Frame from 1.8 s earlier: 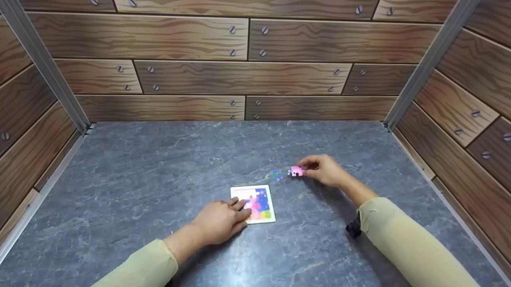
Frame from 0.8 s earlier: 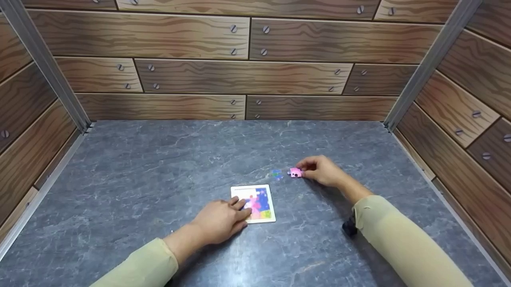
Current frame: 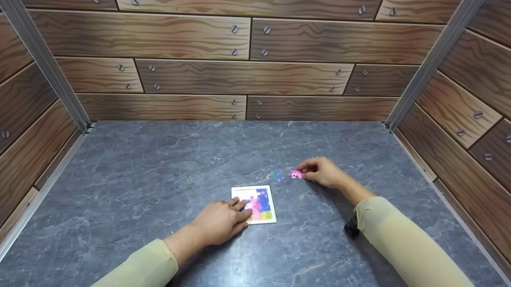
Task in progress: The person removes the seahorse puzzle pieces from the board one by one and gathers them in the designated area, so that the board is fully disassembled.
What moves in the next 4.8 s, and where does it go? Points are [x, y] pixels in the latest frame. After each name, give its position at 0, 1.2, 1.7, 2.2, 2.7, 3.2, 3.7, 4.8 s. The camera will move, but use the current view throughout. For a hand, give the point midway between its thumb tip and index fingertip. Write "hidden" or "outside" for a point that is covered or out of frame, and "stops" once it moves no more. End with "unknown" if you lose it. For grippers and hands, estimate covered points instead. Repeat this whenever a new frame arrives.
right hand: [307, 176] [285, 182] [274, 191] [270, 198] stops

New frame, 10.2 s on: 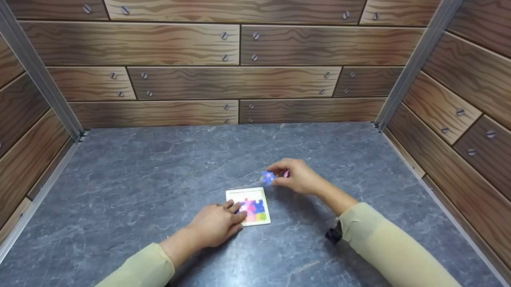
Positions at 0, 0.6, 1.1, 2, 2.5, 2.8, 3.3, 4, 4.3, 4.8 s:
dark blue dotted puzzle piece: [267, 178] [285, 167] [297, 166] [305, 172] stops
right hand: [276, 180] [292, 169] [304, 168] [313, 174] [314, 176] [313, 177] [312, 177] [312, 176] [314, 175] [315, 172]

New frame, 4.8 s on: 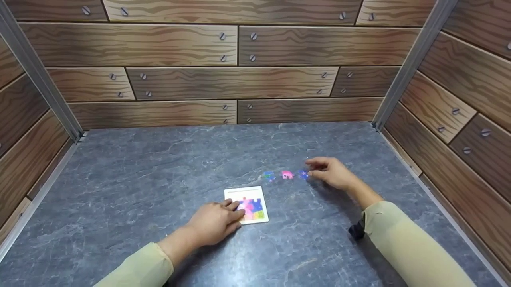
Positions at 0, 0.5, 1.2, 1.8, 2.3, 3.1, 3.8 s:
left hand: [250, 219] [251, 216] [240, 203] stops
right hand: [313, 171] [293, 177] [259, 194] [249, 204] [248, 207] stops

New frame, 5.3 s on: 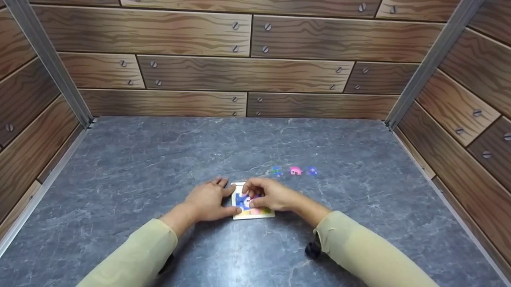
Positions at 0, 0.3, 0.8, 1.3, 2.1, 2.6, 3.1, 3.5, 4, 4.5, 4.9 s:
blue and white puzzle piece: [243, 200] [242, 200] [243, 199] [242, 199] [244, 197] [249, 188] [270, 180] [279, 180] [282, 181] [282, 185] [281, 185]
right hand: [254, 202] [255, 202] [254, 201] [253, 200] [254, 198] [260, 190] [280, 183] [289, 182] [292, 184] stops

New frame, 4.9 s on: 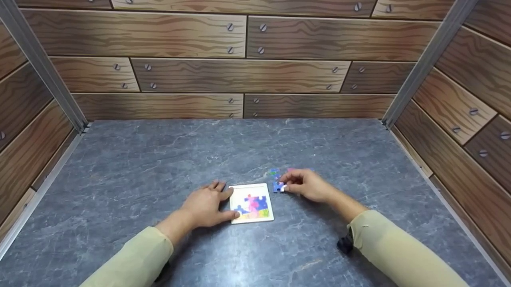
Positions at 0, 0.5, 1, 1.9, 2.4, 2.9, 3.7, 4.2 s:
right hand: [289, 189] [289, 190] [290, 191] [290, 191] [290, 190] [286, 188] [260, 199] [260, 202]

